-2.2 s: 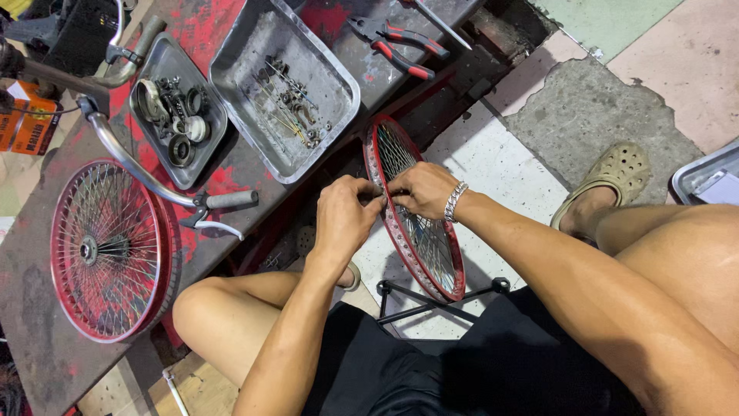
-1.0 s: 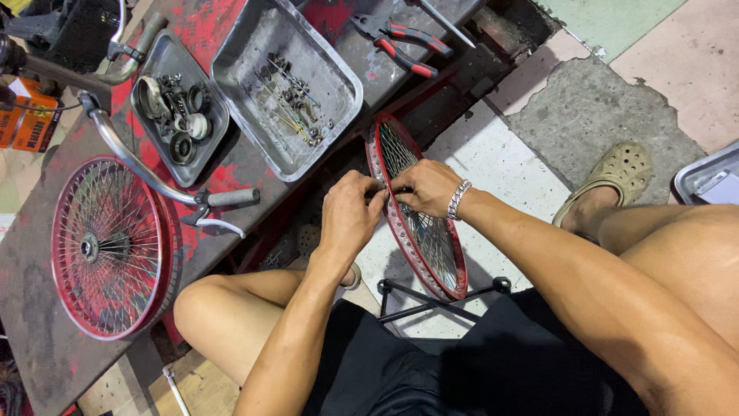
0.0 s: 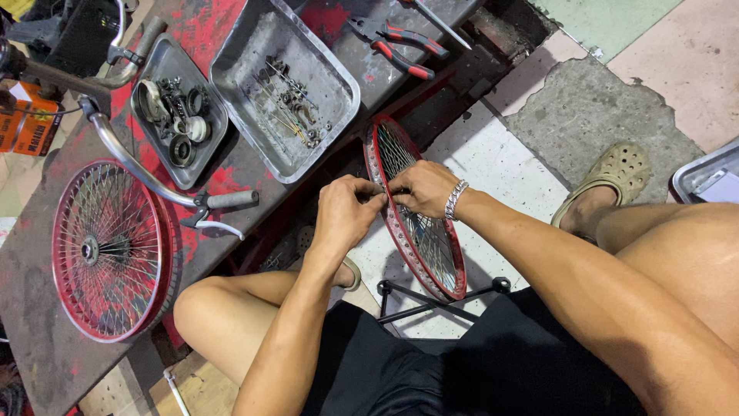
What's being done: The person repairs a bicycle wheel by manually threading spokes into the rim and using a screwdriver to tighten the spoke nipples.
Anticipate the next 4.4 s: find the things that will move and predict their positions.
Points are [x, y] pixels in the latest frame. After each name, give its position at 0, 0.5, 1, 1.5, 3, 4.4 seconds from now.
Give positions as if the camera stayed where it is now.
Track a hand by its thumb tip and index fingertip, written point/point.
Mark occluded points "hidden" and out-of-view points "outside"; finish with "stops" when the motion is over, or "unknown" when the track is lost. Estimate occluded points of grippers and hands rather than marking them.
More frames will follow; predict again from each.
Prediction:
red spoked bicycle wheel: [418, 214] [417, 213] [413, 210] [408, 208] [401, 200] [404, 194]
left hand: [383, 199]/[376, 190] [383, 196]/[377, 189] [370, 200]/[368, 187] [404, 206]/[406, 194] [410, 191]/[414, 184] [409, 197]/[411, 187]
right hand: [394, 201]/[390, 192] [396, 200]/[391, 190] [397, 198]/[395, 188] [392, 176]/[391, 155] [289, 106]/[287, 100] [403, 183]/[404, 173]

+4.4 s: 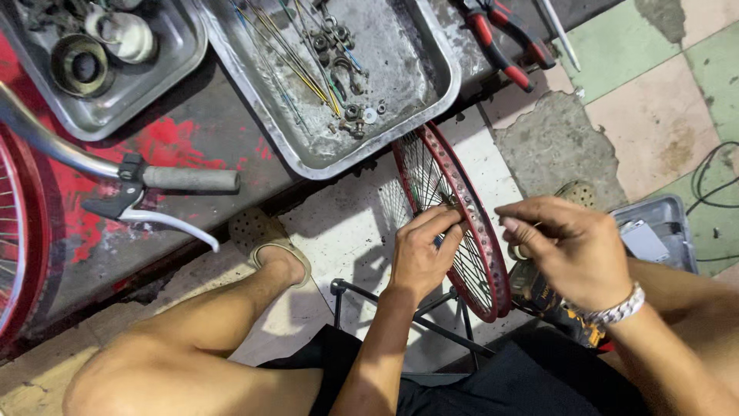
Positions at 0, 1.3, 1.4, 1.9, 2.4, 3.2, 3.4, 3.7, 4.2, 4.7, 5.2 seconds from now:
orange and black screwdriver: [559, 29] [559, 29] [559, 29] [559, 29] [559, 29] [559, 29] [559, 29] [559, 29] [559, 29] [559, 29] outside
left hand: [461, 226]/[461, 213] [470, 229]/[468, 218] [470, 225]/[471, 219] [469, 227]/[469, 218] [465, 227]/[471, 219] [469, 227]/[476, 218] [470, 224]/[476, 218] [467, 226]/[473, 219] [472, 226]/[476, 216] [466, 226]/[470, 213] [466, 224]/[468, 211]
right hand: [508, 228]/[504, 214] [499, 226]/[490, 209] [492, 226]/[487, 210] [490, 220]/[491, 207] [496, 226]/[487, 210] [497, 228]/[496, 218] [498, 229]/[496, 213] [498, 229]/[499, 216] [500, 233]/[503, 223] [535, 194]/[544, 160] [569, 4]/outside

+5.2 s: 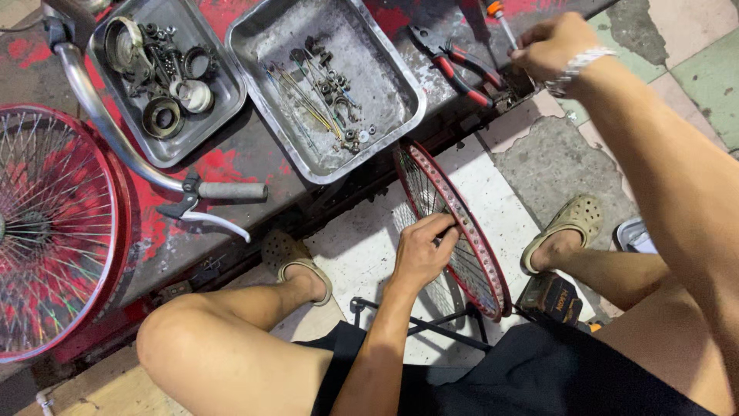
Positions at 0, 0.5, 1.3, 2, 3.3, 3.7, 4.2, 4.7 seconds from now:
orange and black screwdriver: [500, 16] [588, 183] [558, 191] [518, 201] [526, 210] [514, 202] [517, 202] [523, 198]
right hand: [513, 54]/[521, 49] [502, 212]/[504, 202] [486, 215]/[493, 198] [485, 220]/[478, 202] [480, 226]/[481, 206] [478, 221]/[481, 209] [482, 219]/[482, 205] [483, 218]/[481, 200]

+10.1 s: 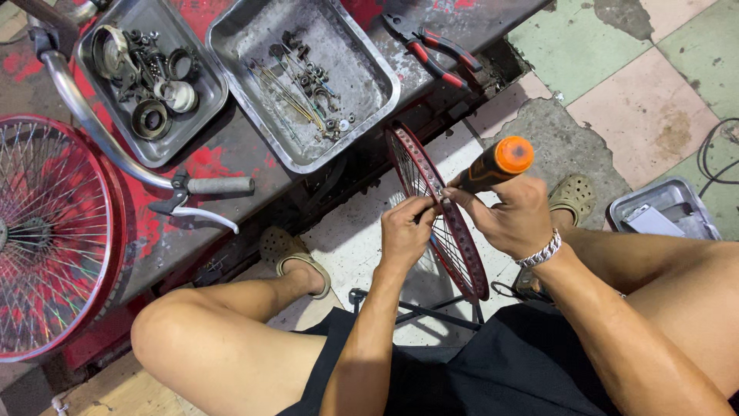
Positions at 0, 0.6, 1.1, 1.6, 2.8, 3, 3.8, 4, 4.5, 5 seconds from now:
red spoked bicycle wheel: [436, 210] [438, 211] [423, 201] [421, 214] [425, 210] stops
orange and black screwdriver: [485, 171] [487, 174] [509, 210] [524, 240] [533, 234] [532, 237] [540, 241] [545, 235] [542, 239] [537, 232]
left hand: [433, 209]/[436, 200] [446, 212]/[435, 185] [457, 200]/[444, 176] [465, 206]/[458, 198] [475, 214]/[462, 206] [475, 214]/[462, 203] [481, 218]/[463, 208] [479, 218]/[462, 210] stops
right hand: [452, 193]/[458, 183] [456, 190]/[466, 184] [465, 215]/[474, 207] [518, 271]/[526, 232] [543, 269]/[520, 227] [555, 274]/[501, 252] [546, 276]/[541, 229] [564, 264]/[590, 237] [545, 272]/[542, 236] [527, 262]/[552, 225]

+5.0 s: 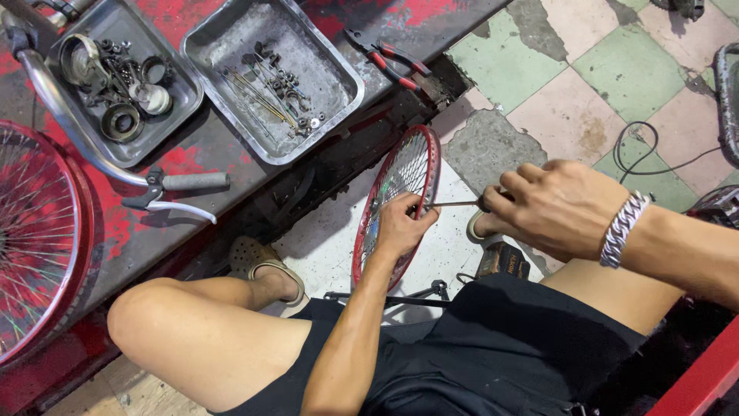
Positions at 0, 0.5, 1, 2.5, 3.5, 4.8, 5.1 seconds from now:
red spoked bicycle wheel: [396, 210] [392, 211] [393, 209] [392, 208] [389, 209] [389, 199] [389, 191]
orange and black screwdriver: [491, 202] [498, 210] [490, 212] [469, 202] [467, 200] [377, 75] [354, 70]
left hand: [437, 211]/[424, 209] [439, 216]/[426, 212] [436, 214]/[425, 212] [432, 209]/[420, 207] [429, 208]/[417, 210] [410, 184]/[398, 186] [402, 178]/[387, 178]
right hand: [486, 228]/[502, 196] [495, 220]/[514, 199] [497, 227]/[499, 206] [478, 215]/[483, 183] [470, 227]/[496, 194] [389, 101]/[392, 71] [382, 109]/[394, 72]

